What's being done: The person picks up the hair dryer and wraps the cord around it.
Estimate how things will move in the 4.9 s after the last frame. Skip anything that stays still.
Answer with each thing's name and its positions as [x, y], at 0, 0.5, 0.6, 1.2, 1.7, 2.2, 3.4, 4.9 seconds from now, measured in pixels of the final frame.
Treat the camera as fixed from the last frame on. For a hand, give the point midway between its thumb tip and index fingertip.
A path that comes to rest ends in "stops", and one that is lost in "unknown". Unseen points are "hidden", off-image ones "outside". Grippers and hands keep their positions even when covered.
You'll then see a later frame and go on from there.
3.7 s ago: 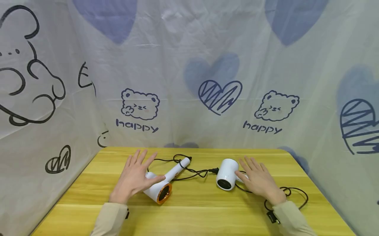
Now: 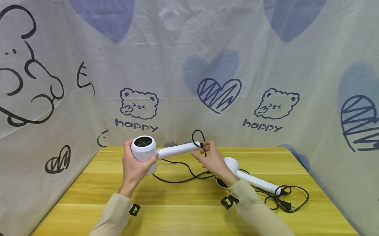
white hair dryer with orange rim and black cord: [162, 153] [164, 157] [164, 157] [162, 159] [167, 160] [166, 165] [167, 160] [172, 159]
left hand: [149, 146] [151, 148] [151, 148] [149, 150] [153, 153] [153, 152] [152, 150] [159, 152]
right hand: [195, 147] [191, 146] [190, 149] [193, 152] [194, 149] [198, 152] [198, 148] [204, 150]

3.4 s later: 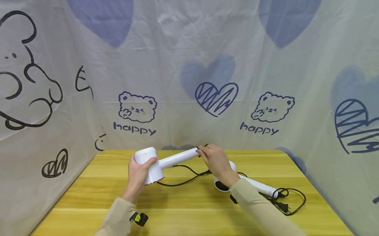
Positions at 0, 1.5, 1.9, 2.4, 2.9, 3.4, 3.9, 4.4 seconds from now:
white hair dryer with orange rim and black cord: [165, 163] [170, 162] [167, 165] [164, 174] [167, 167] [166, 165] [169, 161] [169, 160]
right hand: [196, 150] [201, 153] [200, 156] [201, 171] [197, 167] [197, 161] [200, 149] [200, 146]

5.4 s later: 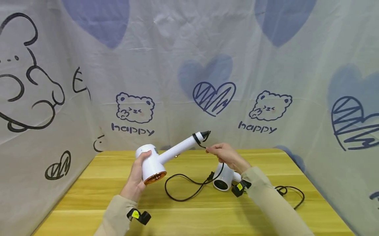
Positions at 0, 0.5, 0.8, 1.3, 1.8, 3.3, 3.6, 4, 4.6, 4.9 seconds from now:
white hair dryer with orange rim and black cord: [166, 156] [168, 165] [168, 167] [167, 161] [165, 155] [167, 152] [171, 160] [170, 165] [171, 160] [171, 157]
right hand: [204, 148] [204, 147] [200, 149] [197, 148] [197, 143] [202, 144] [206, 143] [203, 140] [201, 136] [199, 138]

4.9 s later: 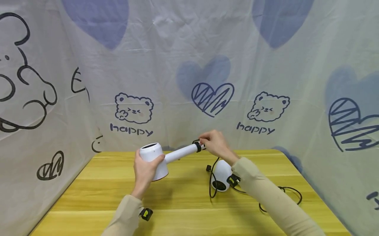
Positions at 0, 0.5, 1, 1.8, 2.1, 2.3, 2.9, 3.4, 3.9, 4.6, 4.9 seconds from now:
white hair dryer with orange rim and black cord: [169, 157] [167, 154] [160, 148] [169, 156] [173, 162] [172, 166] [171, 162] [172, 158] [168, 153] [167, 151] [167, 150]
left hand: [156, 150] [153, 148] [145, 146] [155, 150] [160, 154] [161, 154] [161, 152] [160, 148] [155, 146] stops
right hand: [197, 138] [198, 140] [202, 141] [211, 138] [208, 134] [210, 133] [203, 134] [201, 139] [202, 140] [205, 151] [208, 151]

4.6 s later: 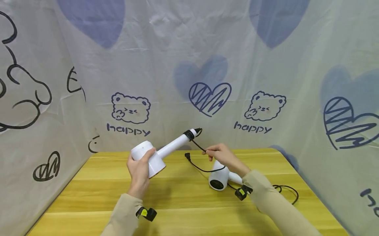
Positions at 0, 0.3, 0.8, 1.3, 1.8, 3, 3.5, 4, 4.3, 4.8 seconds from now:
white hair dryer with orange rim and black cord: [164, 151] [165, 150] [170, 160] [173, 169] [174, 167] [172, 156] [160, 151] [163, 149] [166, 150] [175, 164]
left hand: [149, 147] [149, 147] [156, 153] [162, 157] [163, 157] [160, 151] [145, 149] [149, 148] [152, 148] [163, 157]
right hand: [202, 151] [205, 151] [207, 149] [205, 147] [203, 144] [199, 144] [197, 147] [202, 148] [206, 151] [210, 145]

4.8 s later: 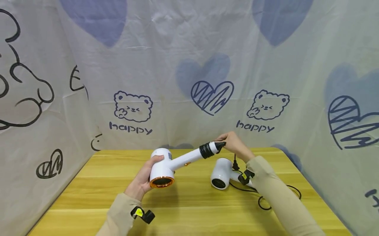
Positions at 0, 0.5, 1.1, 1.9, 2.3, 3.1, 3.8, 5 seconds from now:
white hair dryer with orange rim and black cord: [176, 163] [176, 167] [175, 164] [175, 165] [173, 161] [167, 153] [167, 148] [179, 170]
left hand: [165, 155] [165, 156] [163, 153] [163, 154] [161, 151] [152, 147] [152, 147] [168, 157]
right hand: [212, 144] [206, 141] [202, 145] [203, 148] [202, 147] [204, 151] [213, 157] [218, 146]

